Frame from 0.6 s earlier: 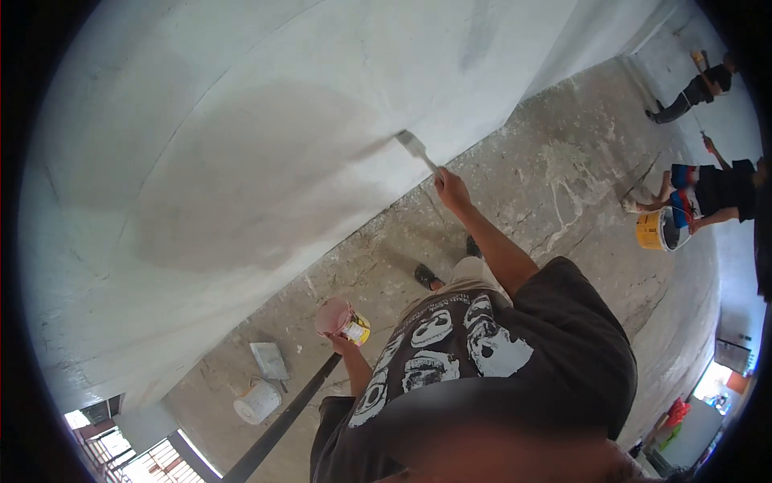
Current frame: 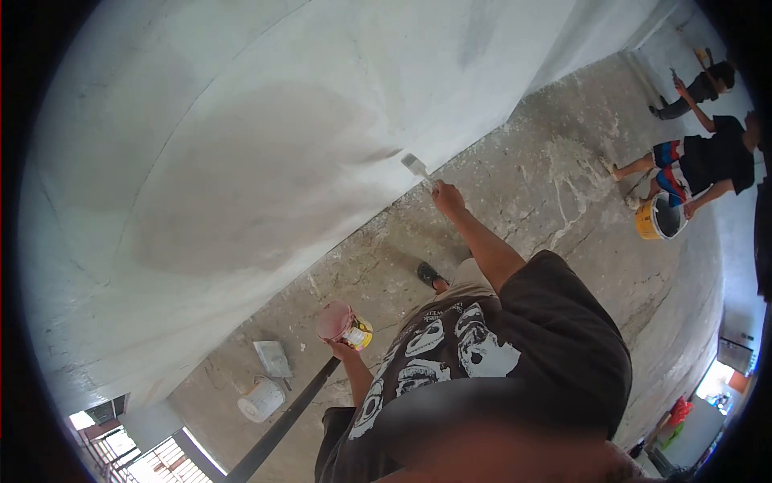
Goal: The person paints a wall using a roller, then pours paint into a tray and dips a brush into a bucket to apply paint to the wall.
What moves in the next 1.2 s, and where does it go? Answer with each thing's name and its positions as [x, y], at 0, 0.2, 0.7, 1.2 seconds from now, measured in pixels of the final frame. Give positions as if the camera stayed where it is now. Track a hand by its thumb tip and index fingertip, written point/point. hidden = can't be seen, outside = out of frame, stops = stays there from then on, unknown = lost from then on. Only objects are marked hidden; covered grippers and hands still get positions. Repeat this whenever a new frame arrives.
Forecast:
paintbrush with pale handle: [419, 170] [412, 135] [429, 166] [426, 142]
left hand: [320, 332]/[335, 329] [327, 337]/[342, 333] [329, 345]/[343, 340] [328, 347]/[340, 337]
right hand: [432, 185]/[438, 181] [433, 176]/[438, 165] [442, 185]/[447, 177] [448, 175]/[454, 167]

